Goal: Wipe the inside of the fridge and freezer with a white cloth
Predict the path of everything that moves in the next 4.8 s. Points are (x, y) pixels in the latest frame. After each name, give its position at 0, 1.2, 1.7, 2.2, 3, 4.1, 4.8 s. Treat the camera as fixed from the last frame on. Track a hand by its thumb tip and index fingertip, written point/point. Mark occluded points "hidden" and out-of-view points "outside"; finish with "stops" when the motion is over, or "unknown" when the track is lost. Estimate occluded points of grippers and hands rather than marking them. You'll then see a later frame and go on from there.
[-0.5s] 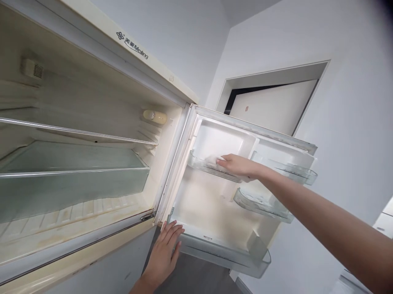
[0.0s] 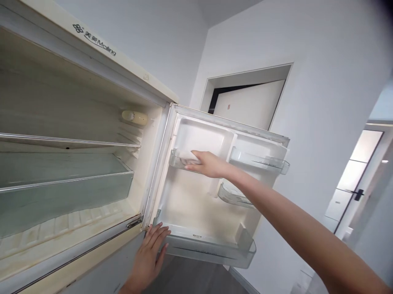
white cloth: (192, 162) (207, 172) (212, 190) (170, 177) (175, 181) (237, 127) (241, 135)
right hand: (186, 165)/(192, 165) (202, 186)/(193, 169) (224, 186)/(218, 176) (179, 169)/(171, 164) (178, 172)/(183, 163) (231, 136)/(231, 140) (234, 140)/(236, 148)

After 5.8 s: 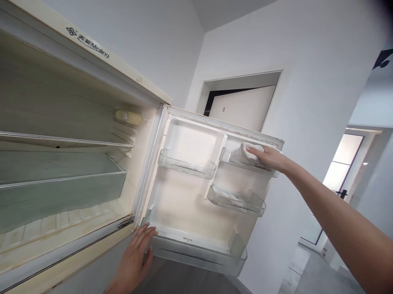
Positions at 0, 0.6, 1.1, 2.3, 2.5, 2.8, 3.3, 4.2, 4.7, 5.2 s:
white cloth: (235, 140) (234, 137) (285, 134) (246, 152) (289, 153) (352, 156) (289, 169) (222, 177) (255, 184) (236, 180)
left hand: (149, 248)/(157, 229) (150, 247)/(157, 230) (152, 247)/(157, 232) (159, 247)/(158, 233) (157, 248)/(157, 232) (156, 247)/(157, 232) (154, 246)/(157, 233) stops

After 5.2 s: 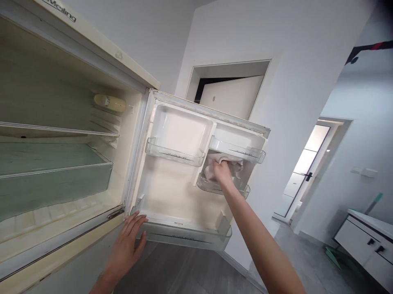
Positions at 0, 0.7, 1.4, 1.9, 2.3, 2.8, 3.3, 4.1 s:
white cloth: (223, 167) (225, 166) (214, 165) (211, 170) (231, 171) (227, 183) (230, 172) hidden
right hand: (214, 159)/(214, 156) (224, 166)/(227, 163) (214, 167)/(210, 164) (215, 179)/(214, 180) (239, 173)/(235, 169) (238, 191)/(231, 184) (246, 173)/(241, 168) unknown

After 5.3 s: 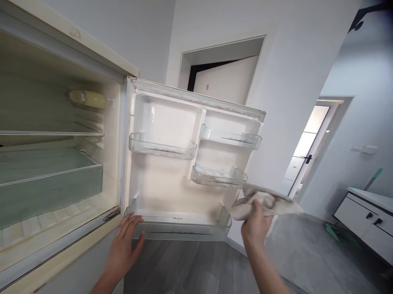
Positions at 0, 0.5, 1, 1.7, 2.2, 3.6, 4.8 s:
white cloth: (263, 203) (229, 196) (194, 193) (191, 239) (165, 253) (161, 289) (156, 276)
left hand: (142, 233)/(143, 220) (143, 233)/(144, 220) (144, 232)/(146, 219) (172, 240)/(179, 232) (164, 222)/(168, 219) (153, 262)/(155, 239) (147, 237)/(153, 232)
right hand: (252, 198)/(260, 195) (226, 187)/(233, 181) (202, 187)/(197, 178) (180, 262)/(179, 242) (201, 250)/(192, 240) (191, 258)/(196, 234) (181, 261)/(192, 243)

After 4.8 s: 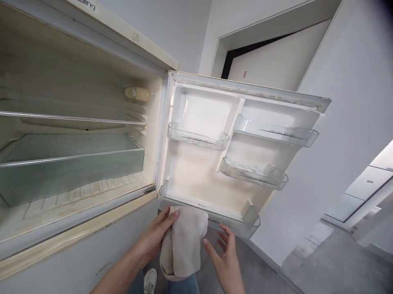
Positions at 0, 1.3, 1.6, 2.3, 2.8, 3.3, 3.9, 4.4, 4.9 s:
white cloth: (184, 242) (193, 227) (172, 220) (149, 217) (182, 225) (212, 227) (209, 221) (211, 232) (237, 252)
left hand: (178, 210)/(182, 208) (173, 185)/(172, 195) (165, 188)/(161, 197) (134, 194)/(131, 204) (130, 208)/(140, 211) (167, 229)/(166, 206) (160, 212)/(170, 206) (164, 216)/(166, 219) unknown
right hand: (205, 239)/(215, 228) (219, 235)/(219, 236) (216, 232)/(212, 239) (183, 223)/(177, 218) (222, 211)/(217, 206) (252, 209)/(245, 197) (252, 212)/(243, 204) (257, 218)/(251, 216) (242, 218)/(237, 214)

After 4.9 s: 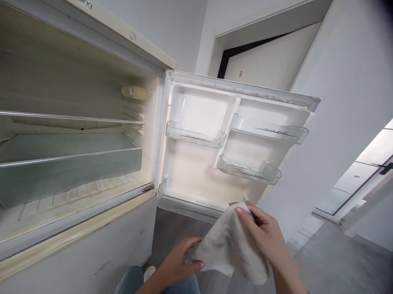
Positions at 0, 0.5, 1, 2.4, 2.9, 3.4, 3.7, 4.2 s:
white cloth: (233, 243) (230, 242) (209, 230) (188, 240) (221, 222) (197, 177) (185, 154) (177, 185)
right hand: (238, 211)/(234, 208) (248, 216)/(241, 210) (238, 209)/(237, 202) (218, 230)/(213, 228) (224, 220)/(224, 217) unknown

